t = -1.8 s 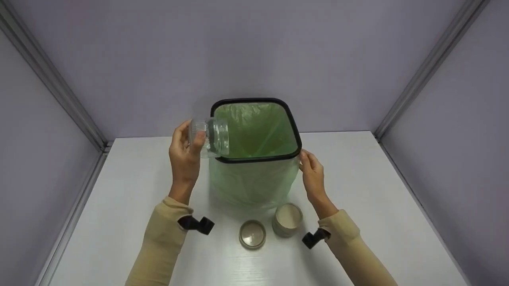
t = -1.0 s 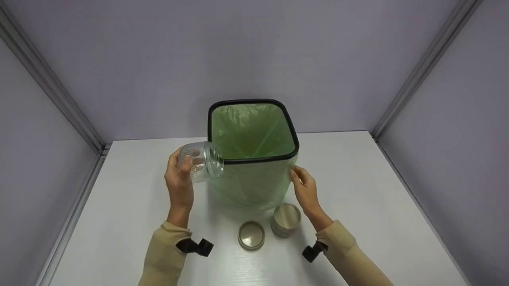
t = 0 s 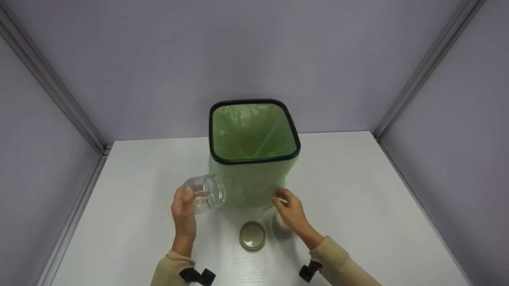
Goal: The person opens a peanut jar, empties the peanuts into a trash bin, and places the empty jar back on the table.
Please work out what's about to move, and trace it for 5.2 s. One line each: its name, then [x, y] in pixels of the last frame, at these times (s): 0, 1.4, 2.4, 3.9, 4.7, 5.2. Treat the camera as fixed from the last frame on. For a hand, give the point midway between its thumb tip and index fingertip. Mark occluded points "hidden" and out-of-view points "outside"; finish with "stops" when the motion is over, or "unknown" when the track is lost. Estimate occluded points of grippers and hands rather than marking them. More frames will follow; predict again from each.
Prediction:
clear glass jar: [204, 194] [209, 217] [210, 220] [221, 234] [225, 238] [226, 241]
left hand: [193, 185] [198, 207] [198, 209] [212, 221] [216, 224] [219, 226]
right hand: [274, 192] [252, 231] [253, 234] [252, 238] [252, 237] [247, 238]

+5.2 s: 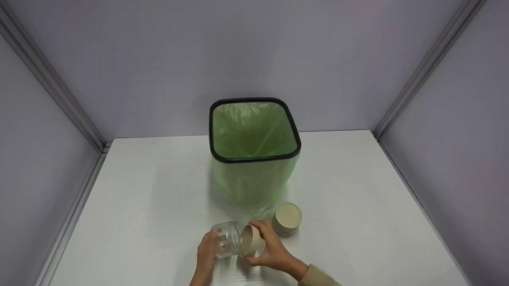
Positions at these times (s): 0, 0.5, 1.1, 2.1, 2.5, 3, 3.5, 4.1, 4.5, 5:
clear glass jar: [226, 239] [230, 241] [230, 243] [234, 241] [237, 242] [238, 244] [239, 245] [232, 243] stops
left hand: [219, 224] [222, 226] [224, 228] [230, 226] [233, 228] [236, 231] [236, 232] [228, 229] stops

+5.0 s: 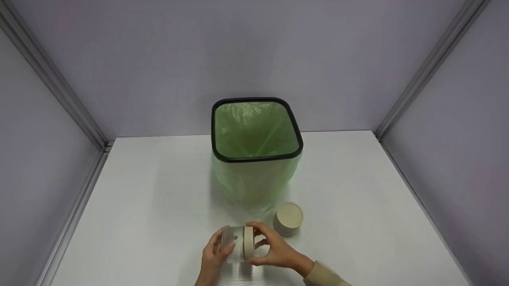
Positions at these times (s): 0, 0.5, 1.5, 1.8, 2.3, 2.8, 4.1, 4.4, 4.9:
clear glass jar: [235, 243] [237, 243] [238, 246] [240, 248] [246, 249] [246, 248] [210, 226] [206, 225] [205, 222]
beige jar lid: [249, 243] [251, 242] [252, 243] [252, 245] [252, 245] [248, 242] [210, 221] [207, 220] [204, 218]
left hand: [231, 229] [233, 231] [237, 238] [242, 244] [248, 243] [248, 239] [213, 221] [210, 220] [207, 219]
right hand: [247, 238] [248, 237] [250, 237] [250, 241] [246, 241] [246, 239] [269, 228] [275, 224] [284, 219]

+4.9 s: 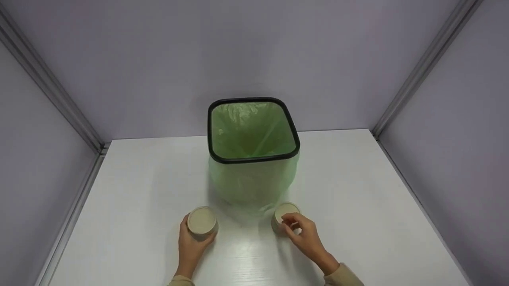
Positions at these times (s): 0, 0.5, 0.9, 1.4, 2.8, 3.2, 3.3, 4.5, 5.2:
peanut jar with beige lid: [285, 218] [285, 218] [285, 218] [286, 219] [285, 218] [286, 219] [286, 219] [289, 223] [274, 229]
left hand: [205, 221] [202, 224] [201, 228] [218, 233] [247, 239] [251, 235] [252, 235] [264, 227] [261, 223]
right hand: [282, 219] [288, 216] [291, 213] [288, 214] [285, 212] [286, 213] [287, 213] [287, 217] [276, 221]

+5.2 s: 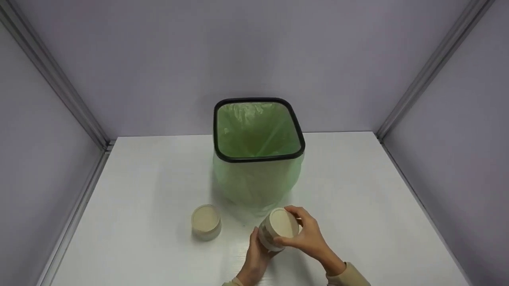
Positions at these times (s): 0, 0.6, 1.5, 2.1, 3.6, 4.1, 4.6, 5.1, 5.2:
left hand: [264, 222] [263, 218] [262, 217] [263, 217] [259, 215] [259, 215] [256, 217] stops

